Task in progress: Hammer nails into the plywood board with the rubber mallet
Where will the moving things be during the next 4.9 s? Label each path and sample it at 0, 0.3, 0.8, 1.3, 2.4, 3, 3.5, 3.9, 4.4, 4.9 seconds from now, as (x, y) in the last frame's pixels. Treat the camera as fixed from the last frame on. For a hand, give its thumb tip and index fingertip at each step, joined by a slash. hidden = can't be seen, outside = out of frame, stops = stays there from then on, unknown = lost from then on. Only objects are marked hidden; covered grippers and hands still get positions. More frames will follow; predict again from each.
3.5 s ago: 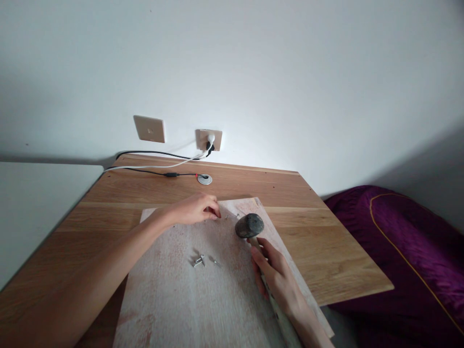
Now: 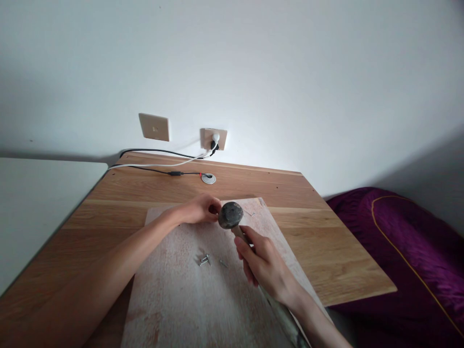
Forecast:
rubber mallet: (242, 239) (243, 239) (245, 238) (254, 253) (259, 256) stops
right hand: (233, 238)/(236, 249) (233, 237)/(236, 248) (237, 235)/(240, 248) (244, 251)/(247, 264) (252, 255)/(244, 252) stops

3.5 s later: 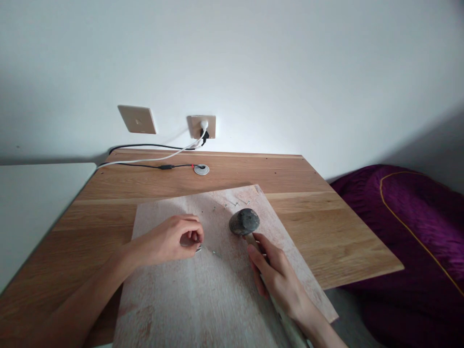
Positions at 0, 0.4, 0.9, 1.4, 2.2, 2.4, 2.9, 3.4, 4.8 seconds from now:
small silver nail: hidden (202, 242) (199, 242) (199, 241) (198, 231) (197, 228) (196, 227) (196, 226) hidden
left hand: (192, 244)/(196, 248) (196, 240)/(197, 244) (195, 239)/(199, 244) (194, 236)/(199, 240) (194, 230)/(200, 235) (193, 229)/(199, 232) (187, 228)/(198, 230) (189, 226)/(201, 228) (181, 231)/(189, 231)

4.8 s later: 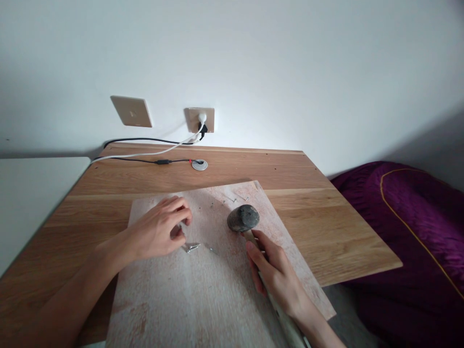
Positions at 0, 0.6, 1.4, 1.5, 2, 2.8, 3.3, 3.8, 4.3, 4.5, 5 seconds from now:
small silver nail: hidden (189, 226) (188, 227) (189, 225) (198, 215) (197, 202) (198, 203) (199, 203) (195, 204) stops
left hand: (177, 228)/(186, 228) (183, 228)/(186, 232) (183, 226)/(186, 230) (184, 225)/(187, 228) (193, 215)/(196, 216) (195, 202)/(194, 202) (196, 203)/(196, 203) (197, 203)/(198, 200) (194, 204)/(200, 202) stops

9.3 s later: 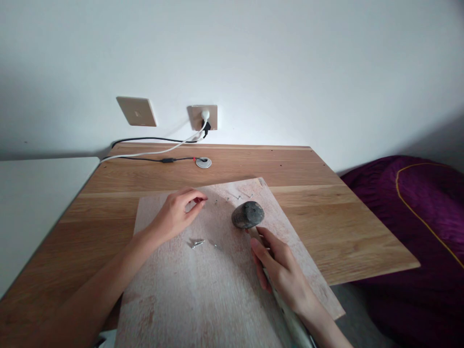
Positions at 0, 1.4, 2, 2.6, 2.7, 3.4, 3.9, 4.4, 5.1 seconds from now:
rubber mallet: (257, 239) (256, 239) (221, 219) (221, 221) (222, 221) (223, 222) (223, 223) (223, 223) (251, 237)
left hand: (201, 202)/(206, 203) (203, 205)/(206, 206) (199, 205)/(207, 196) (198, 206)/(206, 183) (198, 206)/(205, 181) (198, 206)/(207, 183) (198, 206)/(208, 186) (199, 205)/(209, 187) (212, 242)/(219, 236)
right hand: (248, 237)/(243, 237) (244, 237)/(244, 243) (210, 219)/(219, 227) (210, 221)/(218, 231) (210, 222)/(218, 232) (210, 223)/(218, 232) (211, 223)/(219, 233) (211, 225)/(219, 233) (243, 236)/(239, 242)

